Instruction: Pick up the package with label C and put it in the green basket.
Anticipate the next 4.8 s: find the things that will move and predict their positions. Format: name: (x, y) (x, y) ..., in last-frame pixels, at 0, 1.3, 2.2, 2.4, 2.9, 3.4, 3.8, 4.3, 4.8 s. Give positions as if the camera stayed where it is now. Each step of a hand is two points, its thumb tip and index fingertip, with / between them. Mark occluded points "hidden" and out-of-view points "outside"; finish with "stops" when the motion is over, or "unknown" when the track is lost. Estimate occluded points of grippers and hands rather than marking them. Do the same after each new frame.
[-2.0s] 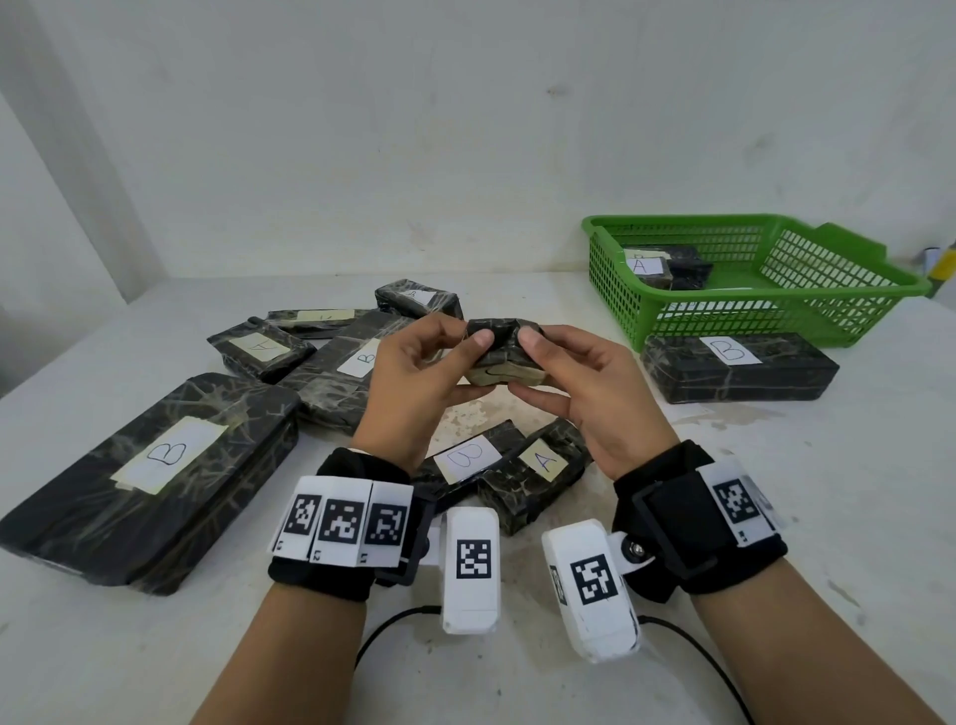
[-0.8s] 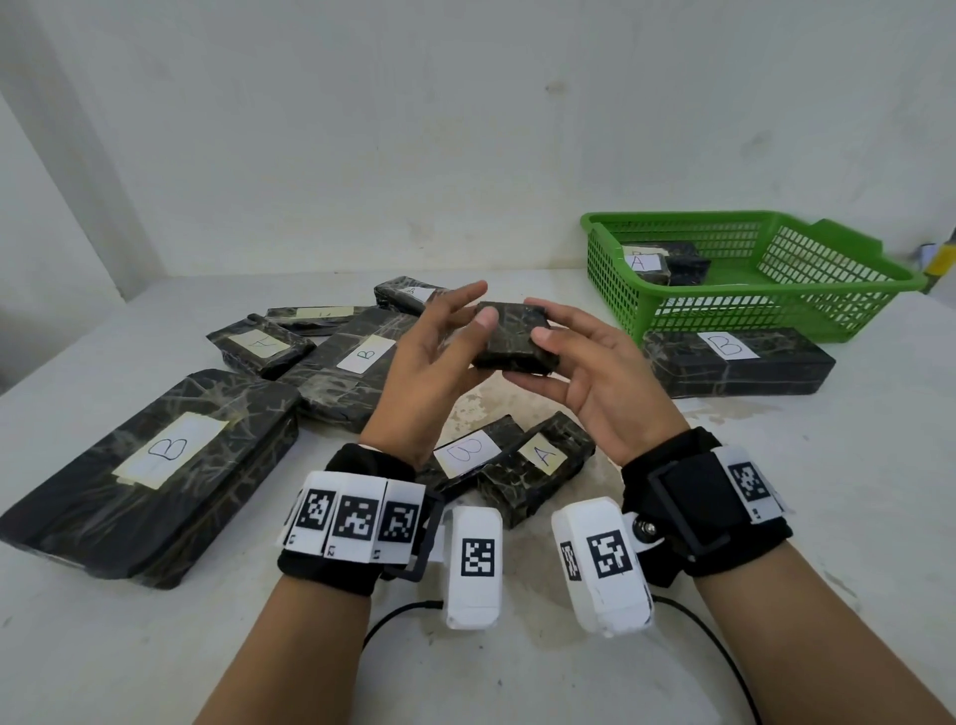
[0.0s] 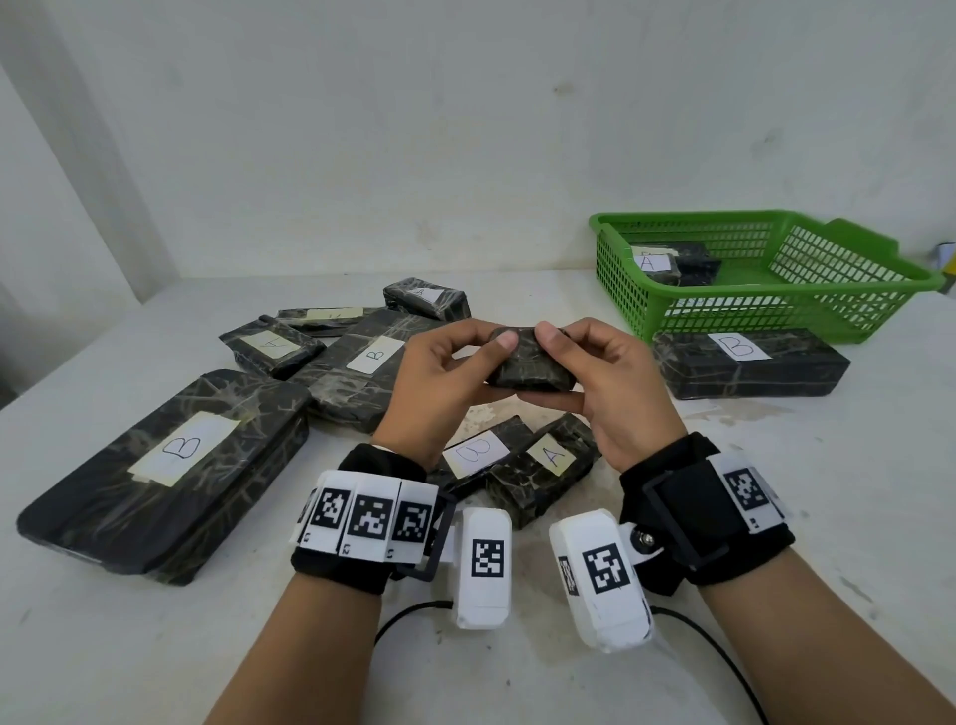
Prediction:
small black wrapped package labeled C: (527, 360) (521, 338) (522, 335) (522, 339) (530, 350) (529, 355) (528, 353) (525, 349) (521, 348)
left hand: (504, 337)/(518, 344) (507, 355)/(511, 319) (514, 347)/(501, 289) (498, 324)/(511, 310) (509, 321)/(522, 344) (512, 319)/(527, 349) (502, 321)/(527, 346) (499, 313)/(528, 340) (493, 317)/(526, 339)
right hand: (542, 329)/(543, 354) (539, 330)/(533, 313) (552, 315)/(536, 319) (550, 312)/(527, 309) (556, 301)/(526, 334) (544, 309)/(528, 335) (540, 312)/(524, 331) (525, 331)/(524, 328) (528, 335)/(520, 323)

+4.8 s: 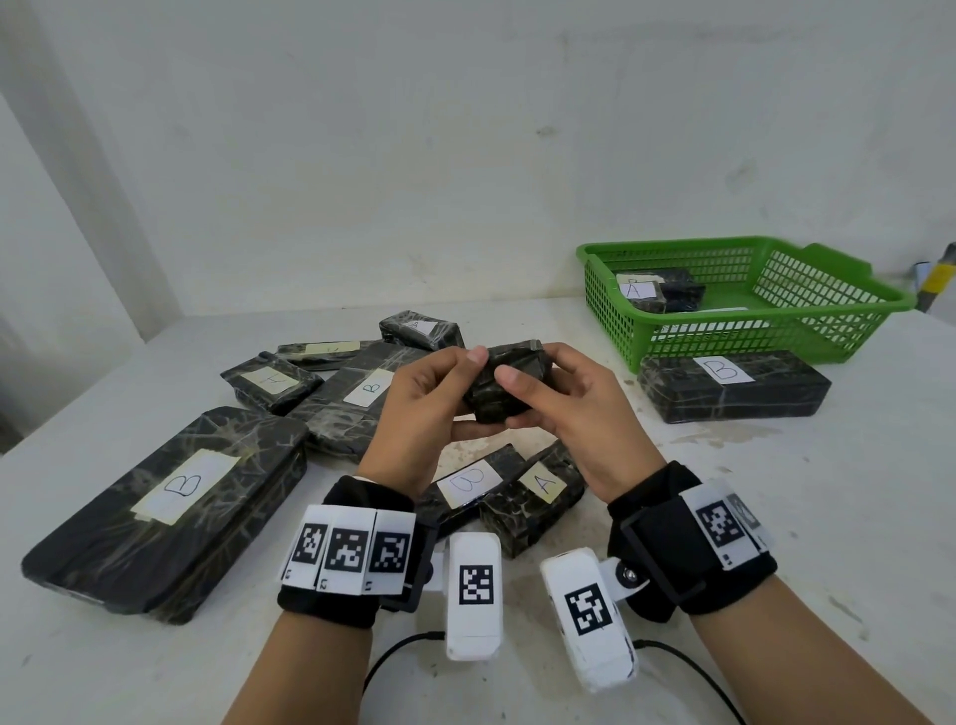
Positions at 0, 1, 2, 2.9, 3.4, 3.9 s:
left hand: (480, 351)/(512, 372) (486, 356)/(488, 351) (493, 359)/(507, 355) (508, 405)/(490, 339) (490, 363)/(482, 331) (500, 365)/(490, 337)
right hand: (513, 368)/(507, 355) (541, 343)/(507, 333) (525, 361)/(511, 368) (522, 349)/(514, 370) (510, 376)/(514, 327) (529, 346)/(503, 340)

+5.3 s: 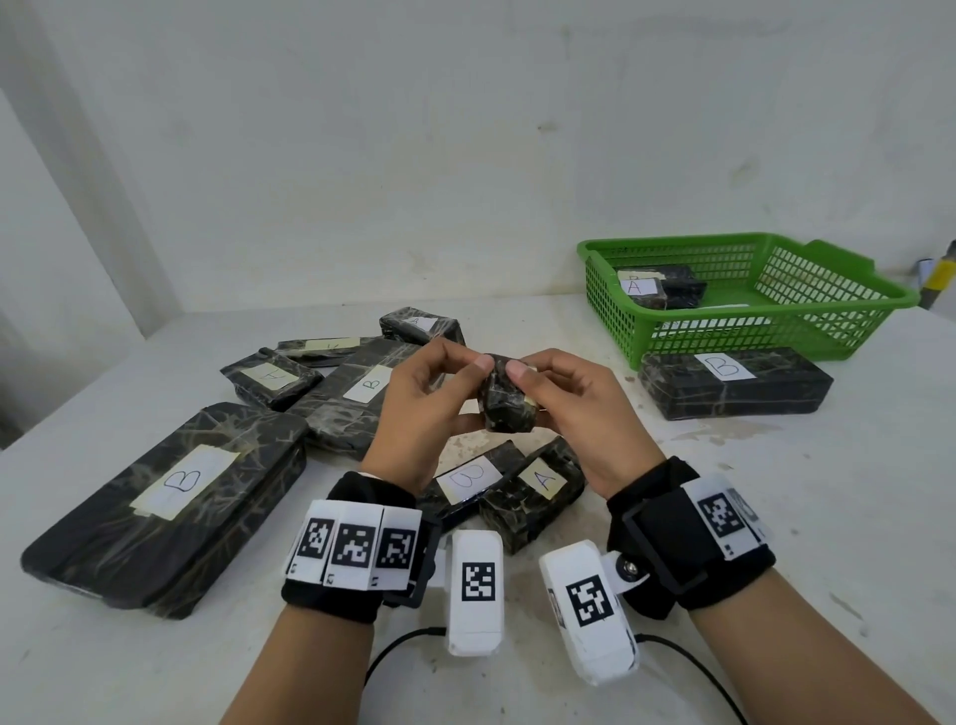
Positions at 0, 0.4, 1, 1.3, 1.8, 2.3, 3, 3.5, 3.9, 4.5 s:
small black wrapped package labeled C: (508, 393) (501, 389) (511, 357) (524, 339) (662, 288) (736, 210) (686, 306) (684, 310) (685, 298) (685, 298)
left hand: (484, 361)/(484, 371) (480, 358)/(476, 367) (506, 365)/(492, 323) (510, 353)/(500, 314) (620, 288)/(602, 274) (625, 283)/(598, 255) (619, 292)/(611, 253) (619, 292)/(598, 257) (615, 278)/(575, 271) (476, 361)/(487, 360)
right hand: (508, 365)/(501, 376) (496, 380)/(494, 366) (535, 362)/(524, 342) (563, 331)/(541, 328) (710, 276)/(684, 275) (757, 209)/(758, 212) (704, 297)/(705, 308) (712, 305)/(713, 310) (704, 252)/(709, 254) (564, 426)/(589, 436)

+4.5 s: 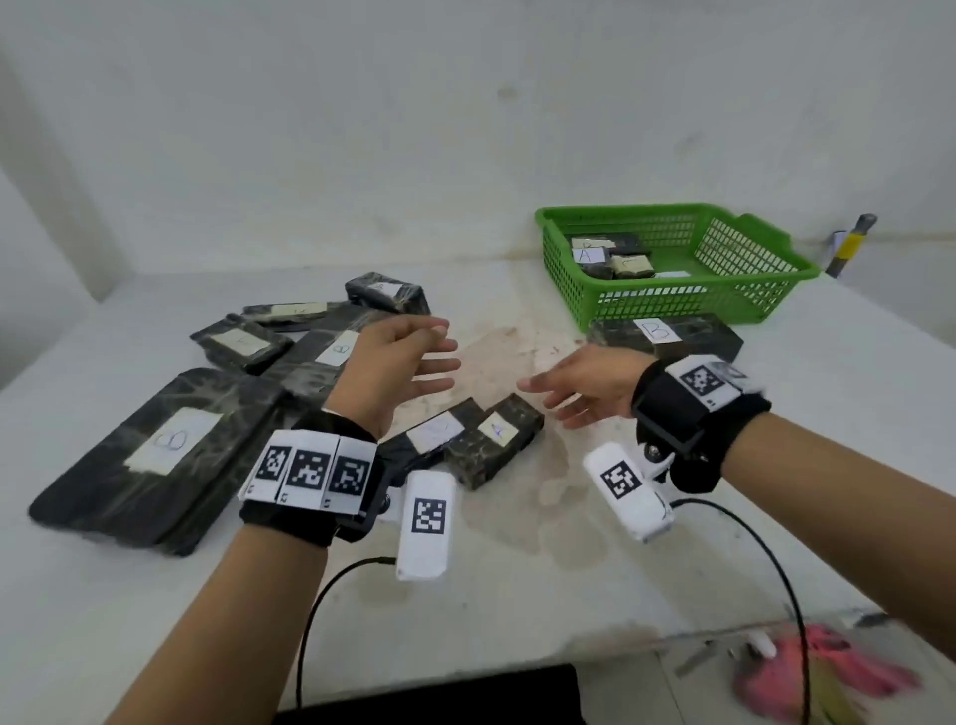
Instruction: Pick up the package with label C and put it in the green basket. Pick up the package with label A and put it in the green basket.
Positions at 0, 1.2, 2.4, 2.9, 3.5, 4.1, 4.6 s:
oblong black wrapped package with yellow A label: (494, 439) (446, 356) (431, 205) (417, 185) (412, 188) (413, 183) (416, 181)
left hand: (439, 331)/(448, 330) (393, 349)/(402, 336) (370, 154)/(397, 168) (369, 151)/(375, 144) (366, 160)/(373, 144) (358, 171)/(368, 138) (356, 169)/(366, 128)
right hand: (517, 386)/(539, 394) (467, 329)/(464, 321) (458, 153)/(441, 167) (433, 130)/(426, 142) (413, 146)/(421, 150) (422, 164)/(415, 132) (417, 166)/(419, 133)

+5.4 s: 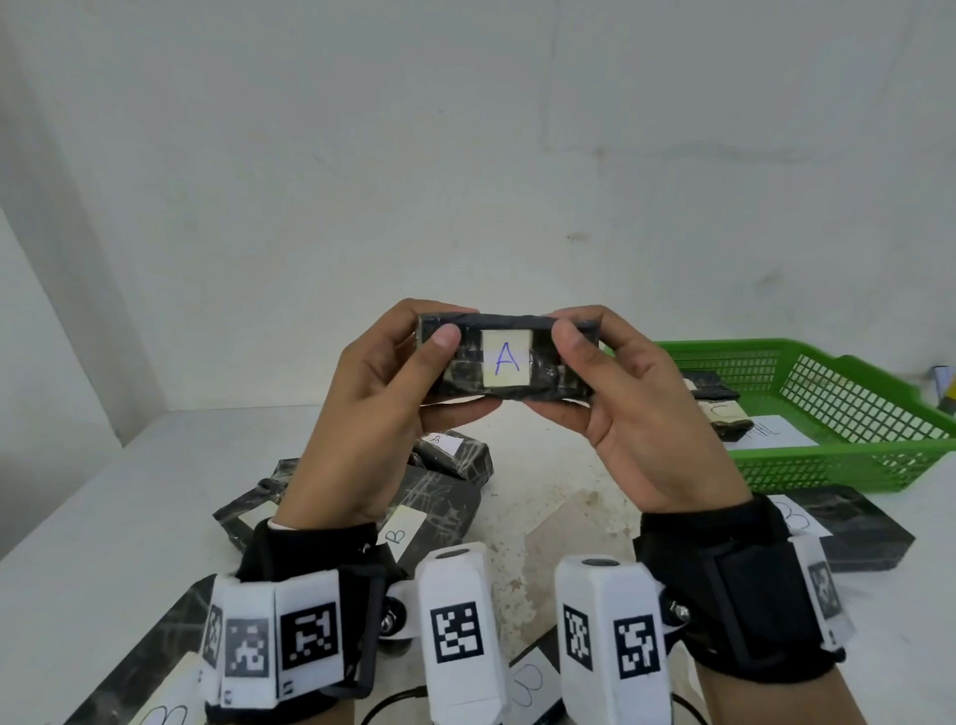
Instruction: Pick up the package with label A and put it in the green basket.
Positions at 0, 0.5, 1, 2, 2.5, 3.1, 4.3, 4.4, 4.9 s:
oblong black wrapped package with yellow A label: (506, 357) (514, 363) (515, 356) (530, 354) (530, 356) (510, 365) (514, 375) stops
left hand: (453, 335)/(480, 326) (464, 336)/(486, 324) (449, 338)/(476, 329) (495, 347)/(492, 340) (504, 345)/(493, 334) (470, 357)/(476, 342) (457, 350)/(482, 339) (464, 352)/(489, 336) (481, 345)/(499, 357)
right hand: (565, 336)/(548, 334) (615, 307)/(542, 312) (602, 313)/(542, 299) (568, 335)/(557, 322) (553, 344)/(551, 335) (553, 349)/(536, 340) (581, 322)/(535, 342) (563, 331)/(534, 351) (552, 338)/(536, 346)

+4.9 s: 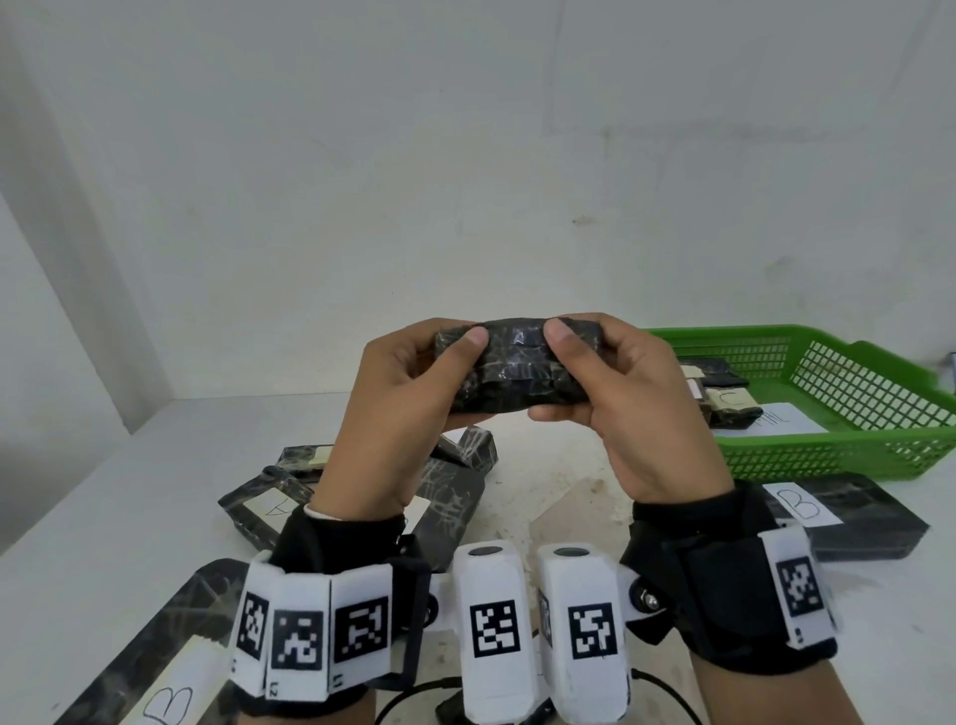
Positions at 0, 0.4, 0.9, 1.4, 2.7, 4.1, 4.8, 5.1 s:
oblong black wrapped package with yellow A label: (517, 363) (515, 362) (515, 360) (515, 361) (531, 346) (525, 351) (540, 346) (541, 347)
left hand: (482, 329)/(500, 342) (481, 347)/(494, 347) (483, 359)/(494, 345) (482, 348)/(498, 345) (514, 386)/(497, 305) (477, 329)/(503, 342) (482, 325)/(507, 335) (502, 316)/(513, 335)
right hand: (555, 321)/(539, 330) (550, 322)/(531, 331) (540, 331)/(536, 330) (533, 341)/(542, 329) (576, 315)/(557, 316) (575, 311)/(554, 323) (578, 310)/(559, 322) (552, 322)/(549, 325)

